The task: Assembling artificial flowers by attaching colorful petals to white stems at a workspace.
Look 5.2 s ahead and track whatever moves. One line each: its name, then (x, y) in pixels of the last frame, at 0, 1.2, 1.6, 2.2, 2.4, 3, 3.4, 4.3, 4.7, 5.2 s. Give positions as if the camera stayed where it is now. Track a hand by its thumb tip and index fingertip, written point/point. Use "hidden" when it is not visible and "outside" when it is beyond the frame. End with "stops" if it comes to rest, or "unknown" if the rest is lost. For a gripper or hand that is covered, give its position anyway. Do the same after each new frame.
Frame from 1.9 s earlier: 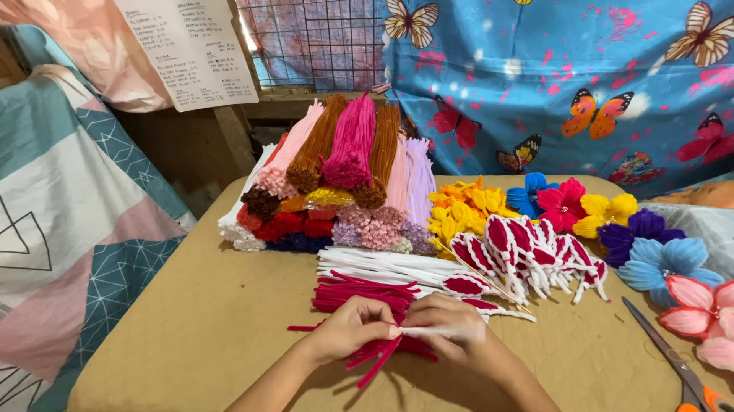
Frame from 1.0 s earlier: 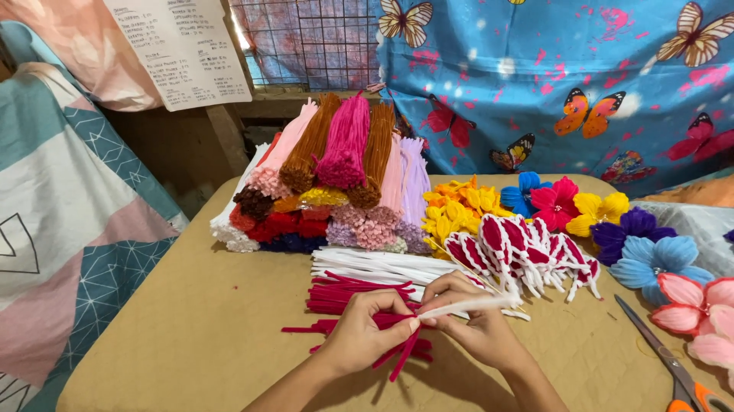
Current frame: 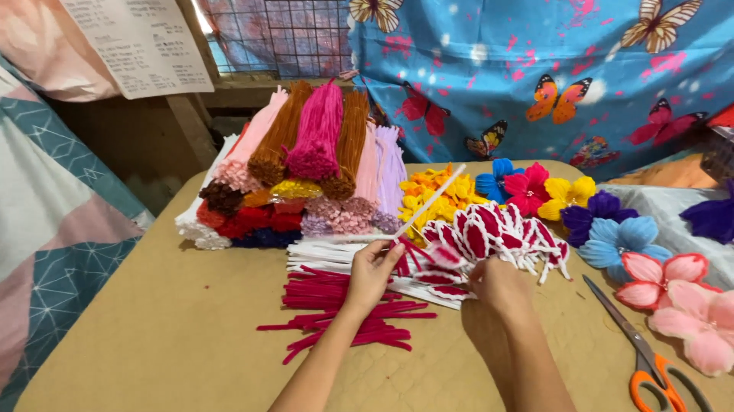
white and magenta pipe cleaner petal: (397, 240) (424, 272) (419, 274) (396, 286) (363, 262) (381, 288) (381, 283) (390, 293) (398, 307) (405, 316)
thin wooden skewer: hidden (417, 266) (418, 265) (373, 256) (358, 253) (367, 283) (370, 277) (382, 281) (395, 298) (388, 304)
left hand: (400, 248)/(400, 243) (425, 266)/(420, 265) (416, 264)/(415, 276) (396, 276)/(397, 284) (359, 250)/(360, 257) (382, 284)/(384, 286) (382, 277)/(384, 281) (384, 281)/(388, 284) (396, 297)/(400, 301) (405, 305)/(408, 307)
right hand: (473, 284)/(470, 282) (444, 271)/(437, 263) (442, 269)/(438, 269) (428, 272)/(427, 274) (410, 302)/(407, 301) (438, 294)/(427, 295) (429, 312)/(426, 311) (427, 299)/(424, 290) (432, 289)/(429, 288) (437, 290)/(433, 287)

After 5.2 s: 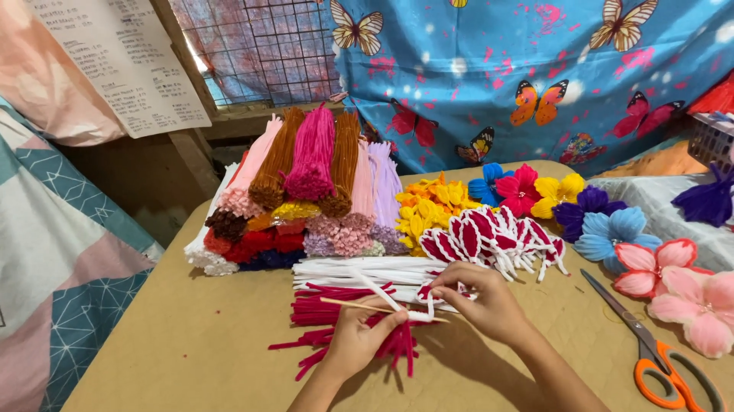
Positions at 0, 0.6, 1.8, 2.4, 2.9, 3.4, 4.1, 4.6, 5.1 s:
white and magenta pipe cleaner petal: (405, 320) (398, 318) (389, 307) (400, 327) (405, 311) (413, 309) (414, 315) stops
thin wooden skewer: (385, 310) (392, 310) (374, 306) (384, 317) (391, 296) (395, 297) hidden hidden (394, 323)
left hand: (404, 310)/(407, 312) (394, 308)/(395, 317) (380, 301)/(380, 325) (399, 319)/(403, 317) (406, 312)/(386, 283) (410, 316)/(393, 286) (414, 328)/(398, 313) (412, 338)/(391, 317) (396, 302)/(382, 296)
right hand: (433, 294)/(429, 291) (433, 304)/(430, 302) (431, 310)/(427, 306) (425, 322)/(433, 332) (411, 303)/(407, 307) (411, 304)/(412, 313) (427, 309)/(425, 311) (425, 319)/(422, 324) (423, 316)/(421, 322)

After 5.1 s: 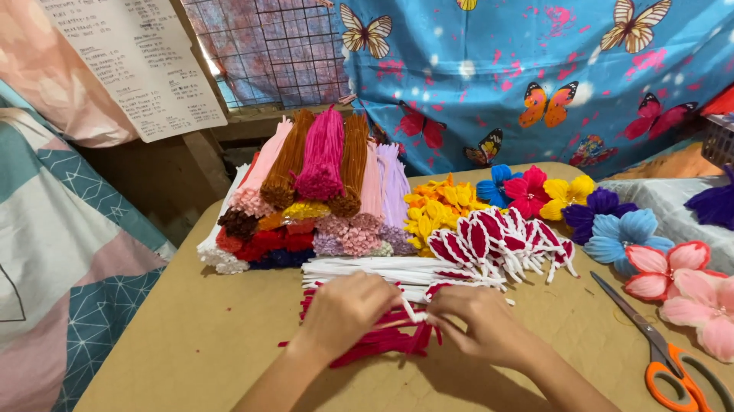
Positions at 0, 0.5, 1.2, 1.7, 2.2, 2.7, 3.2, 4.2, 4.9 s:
white and magenta pipe cleaner petal: (421, 320) (425, 320) (436, 307) (436, 306) (436, 310) (435, 327) (435, 309) (430, 284) (396, 278)
thin wooden skewer: (401, 323) (406, 320) (415, 303) (421, 303) (420, 306) (417, 325) (419, 303) hidden (441, 272)
left hand: (403, 302)/(390, 296) (400, 297)/(391, 290) (390, 309)/(400, 304) (400, 317)/(402, 312) (397, 310)/(397, 312) (393, 310)/(392, 309) (399, 304)/(396, 300) (406, 298)/(396, 270) (399, 268)/(399, 267)
right hand: (430, 317)/(429, 322) (434, 316)/(437, 322) (442, 305)/(434, 306) (441, 305)/(434, 308) (448, 308)/(438, 308) (446, 324)/(438, 326) (450, 310)/(443, 310) (439, 284)/(434, 275) (448, 266)/(441, 264)

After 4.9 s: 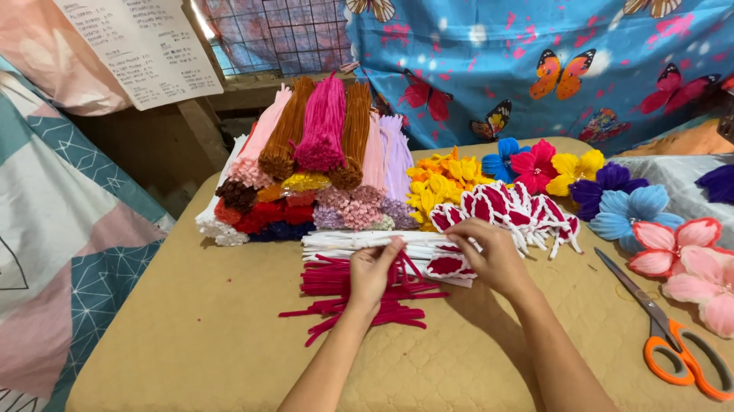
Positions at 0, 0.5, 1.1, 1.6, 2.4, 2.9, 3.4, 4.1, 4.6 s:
white and magenta pipe cleaner petal: (399, 250) (359, 237) (421, 270) (428, 276) (441, 265) (441, 271) (426, 274) (379, 239) (418, 240)
thin wooden skewer: (445, 244) (467, 268) (433, 271) (414, 278) (408, 277) (408, 277) (412, 277) (422, 278) (419, 260)
left hand: (402, 239)/(402, 239) (365, 236)/(341, 214) (434, 282)/(396, 232) (397, 251)/(401, 266) (387, 309)/(381, 316) (414, 315)/(391, 303) (422, 270)/(424, 268) (375, 231)/(377, 236) (413, 234)/(413, 231)
right hand: (452, 238)/(445, 235) (475, 269)/(467, 264) (427, 267)/(426, 264) (436, 271)/(438, 272) (451, 250)/(446, 257) (449, 262)/(446, 268) (448, 252)/(447, 269) (450, 281)/(453, 280) (434, 238)/(430, 223)

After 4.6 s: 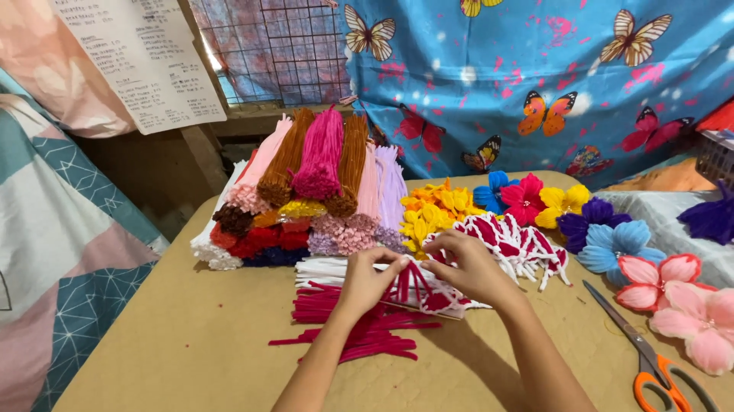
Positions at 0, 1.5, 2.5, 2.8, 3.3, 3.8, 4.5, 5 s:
white and magenta pipe cleaner petal: (409, 268) (412, 322) (411, 311) (389, 282) (365, 273) (359, 269) (360, 275) (365, 277)
left hand: (405, 262)/(405, 259) (433, 323)/(460, 341) (432, 326)/(456, 340) (409, 276)/(428, 269) (383, 259)/(392, 230) (376, 253)/(379, 222) (381, 264)/(395, 232) (391, 262)/(398, 225)
right hand: (425, 266)/(422, 252) (425, 303)/(406, 295) (417, 294)/(403, 284) (418, 262)/(417, 244) (394, 271)/(389, 265) (382, 293)/(382, 260) (390, 282)/(389, 272) (398, 277)/(398, 273)

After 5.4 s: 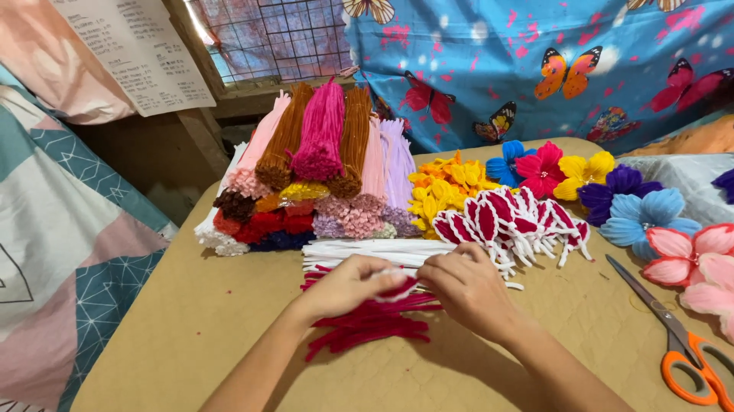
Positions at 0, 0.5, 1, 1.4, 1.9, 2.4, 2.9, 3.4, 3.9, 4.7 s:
white and magenta pipe cleaner petal: (393, 285) (397, 332) (402, 356) (399, 305) (422, 318) (424, 312) (395, 319) (414, 325) (421, 287) (430, 230)
left hand: (405, 277)/(395, 294) (419, 320)/(411, 332) (427, 352)/(416, 357) (408, 308)/(397, 319) (421, 360)/(417, 338) (420, 322)/(419, 319) (403, 301)/(399, 316) (412, 331)/(410, 327) (414, 335)/(409, 327) (427, 245)/(426, 251)
right hand: (422, 275)/(420, 274) (426, 315)/(419, 308) (446, 332)/(435, 331) (396, 341)/(424, 325) (420, 305)/(420, 309) (424, 311)/(428, 308) (421, 298)/(424, 299) (415, 318)/(417, 324) (413, 333)/(421, 334) (435, 249)/(434, 254)

